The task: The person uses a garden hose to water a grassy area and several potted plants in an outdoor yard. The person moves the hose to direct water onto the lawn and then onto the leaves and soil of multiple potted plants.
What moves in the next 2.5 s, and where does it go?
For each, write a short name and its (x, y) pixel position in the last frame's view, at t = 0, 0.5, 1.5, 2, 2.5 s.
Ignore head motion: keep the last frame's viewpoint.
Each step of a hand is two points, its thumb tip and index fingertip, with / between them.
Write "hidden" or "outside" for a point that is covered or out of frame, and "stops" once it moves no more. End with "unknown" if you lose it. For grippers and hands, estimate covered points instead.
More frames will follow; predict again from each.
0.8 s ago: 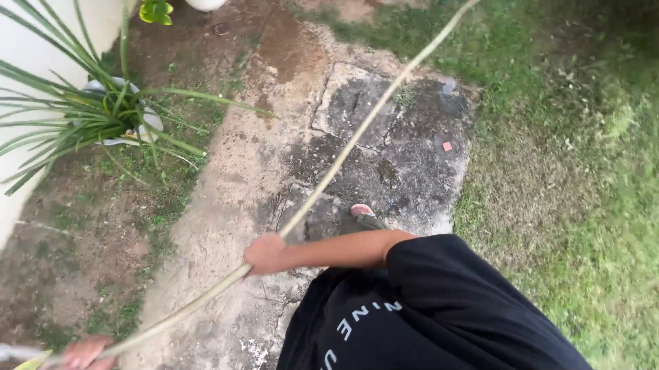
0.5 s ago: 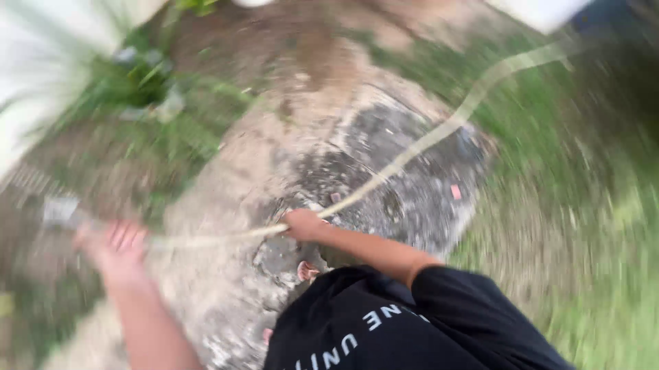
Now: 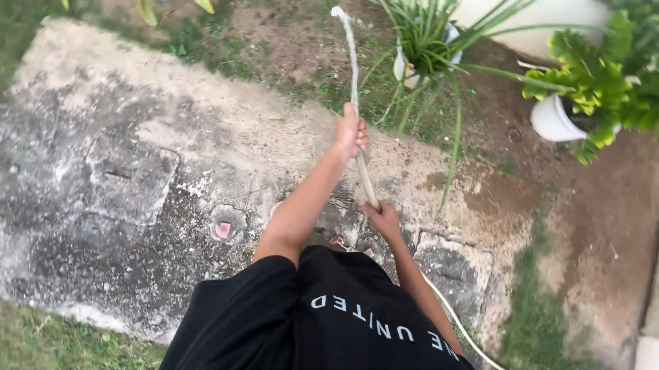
pale yellow garden hose: (371, 197) (363, 192) (315, 204) (338, 184) (437, 99)
left hand: (340, 101)/(355, 124) (332, 134)/(349, 150) (259, 167)/(277, 175) (201, 190)/(220, 190) (430, 32)/(439, 48)
right hand: (361, 203)/(367, 214) (364, 196)/(370, 216) (313, 204)/(332, 219) (280, 194)/(304, 200) (442, 86)/(424, 105)

